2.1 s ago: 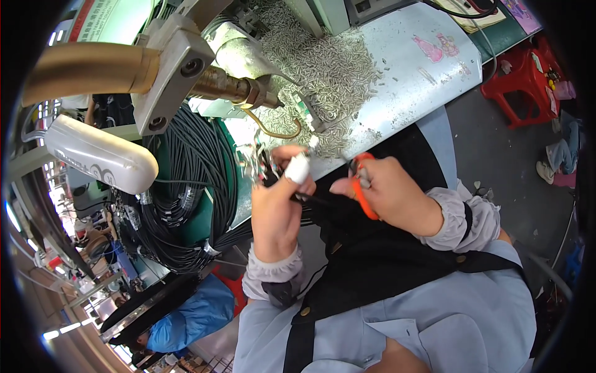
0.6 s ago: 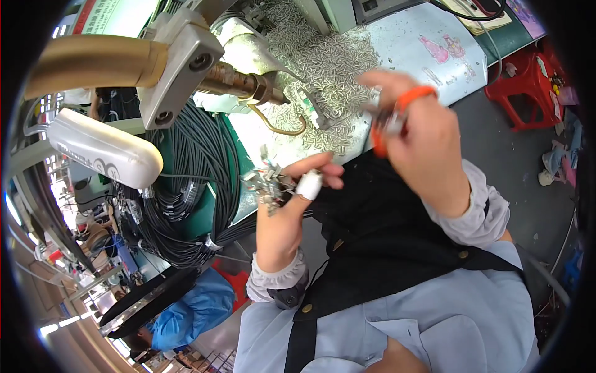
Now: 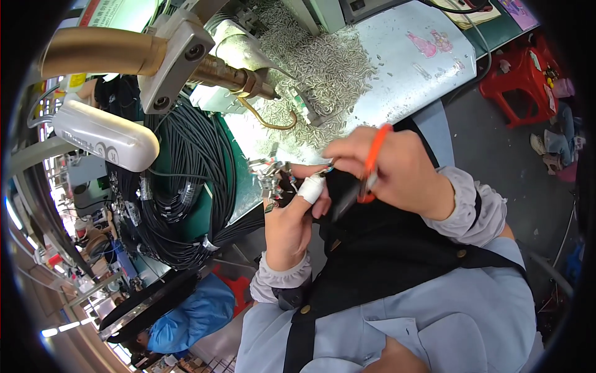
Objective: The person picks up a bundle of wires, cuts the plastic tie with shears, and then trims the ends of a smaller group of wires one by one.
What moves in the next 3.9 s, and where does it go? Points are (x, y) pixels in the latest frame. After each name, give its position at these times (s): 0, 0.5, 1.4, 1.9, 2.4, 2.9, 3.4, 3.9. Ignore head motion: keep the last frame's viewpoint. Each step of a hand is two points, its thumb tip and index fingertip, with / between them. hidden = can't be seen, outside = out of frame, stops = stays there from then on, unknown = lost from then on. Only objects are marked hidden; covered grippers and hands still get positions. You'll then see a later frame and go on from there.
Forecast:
orange-handled shears: (368, 177) (361, 167) (368, 169) (349, 171) (318, 89) (319, 92) (375, 98) (361, 136)
bundle of black cables with metal connectors: (282, 184) (278, 195) (268, 184) (264, 159) (262, 130) (264, 130) (254, 168) (316, 186)
left hand: (320, 191)/(316, 174) (320, 186)/(308, 172) (312, 181)/(302, 169) (301, 162)/(299, 153) (276, 118)/(280, 116) (279, 119)/(281, 116) (300, 159)/(304, 151) (349, 189)/(352, 176)
right hand: (350, 165)/(342, 157) (337, 173)/(335, 164) (335, 169)/(338, 165) (333, 183)/(352, 180) (305, 103)/(316, 108) (311, 105)/(317, 106) (357, 103)/(362, 88) (335, 161)/(336, 154)

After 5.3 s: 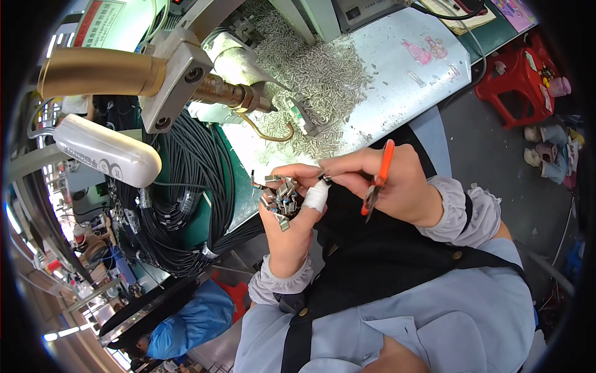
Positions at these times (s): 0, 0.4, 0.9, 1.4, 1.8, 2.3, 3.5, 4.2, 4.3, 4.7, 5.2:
orange-handled shears: (378, 183) (371, 187) (371, 177) (343, 191) (355, 146) (310, 99) (360, 152) (311, 95) (309, 97) (309, 99) (368, 95)
bundle of black cables with metal connectors: (285, 196) (284, 198) (289, 197) (272, 203) (260, 148) (260, 141) (271, 199) (257, 139) (257, 140) (259, 141) (251, 176)
left hand: (316, 190)/(309, 176) (325, 193)/(313, 180) (322, 190)/(312, 178) (306, 188)/(298, 179) (280, 139)/(279, 131) (275, 130)/(278, 126) (305, 185)/(304, 173) (279, 127)/(277, 122) (275, 128)/(275, 122) (275, 131)/(277, 124) (284, 160)/(288, 151)
right hand: (339, 179)/(332, 163) (341, 174)/(339, 159) (336, 175)/(336, 165) (333, 201)/(360, 193) (329, 149)/(346, 159) (300, 112)/(309, 114) (331, 163)/(337, 167) (300, 108)/(314, 113) (298, 108)/(313, 113) (301, 109)/(317, 115) (343, 113)/(351, 118)

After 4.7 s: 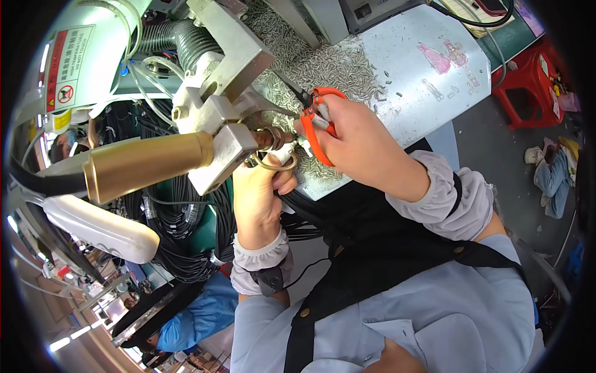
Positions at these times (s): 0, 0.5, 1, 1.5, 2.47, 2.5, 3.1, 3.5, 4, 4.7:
orange-handled shears: (314, 111) (380, 110) (350, 185) (360, 228) (364, 217) (365, 217) (380, 204) (347, 210) (332, 113) (314, 109)
bundle of black cables with metal connectors: (261, 159) (255, 196) (320, 226) (282, 216) (283, 216) (283, 217) (281, 228) (274, 233) (262, 153) (261, 158)
left hand: (278, 147)/(280, 137) (288, 179)/(292, 168) (351, 232)/(357, 208) (312, 216)/(307, 188) (316, 219)/(311, 205) (317, 219)/(312, 205) (314, 214)/(306, 206) (308, 216)/(300, 211) (279, 146)/(280, 139) (277, 149)/(283, 144)
right hand: (306, 124)/(323, 128) (351, 130)/(360, 134) (333, 220)/(341, 212) (338, 198)/(334, 192) (339, 205)/(334, 195) (339, 204)/(334, 195) (338, 212)/(348, 205) (336, 221)/(354, 206) (314, 126)/(328, 134) (297, 125)/(315, 129)

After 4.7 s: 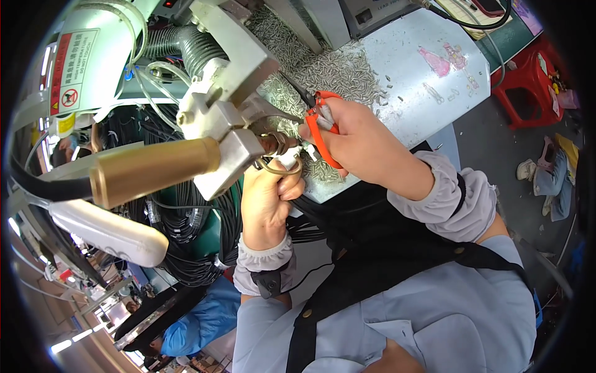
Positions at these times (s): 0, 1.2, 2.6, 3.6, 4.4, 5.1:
orange-handled shears: (319, 114) (373, 177) (367, 226) (350, 211) (320, 118) (344, 133)
bundle of black cables with metal connectors: (266, 162) (310, 221) (312, 242) (279, 227) (265, 160) (264, 180)
left hand: (282, 153)/(288, 148) (342, 220)/(344, 202) (331, 217)/(323, 208) (313, 213)/(302, 202) (284, 148)/(287, 141) (292, 167)/(298, 163)
right hand: (302, 130)/(319, 133) (349, 210)/(346, 192) (347, 203)/(344, 198) (335, 223)/(360, 208) (308, 131)/(324, 134) (321, 144)/(331, 141)

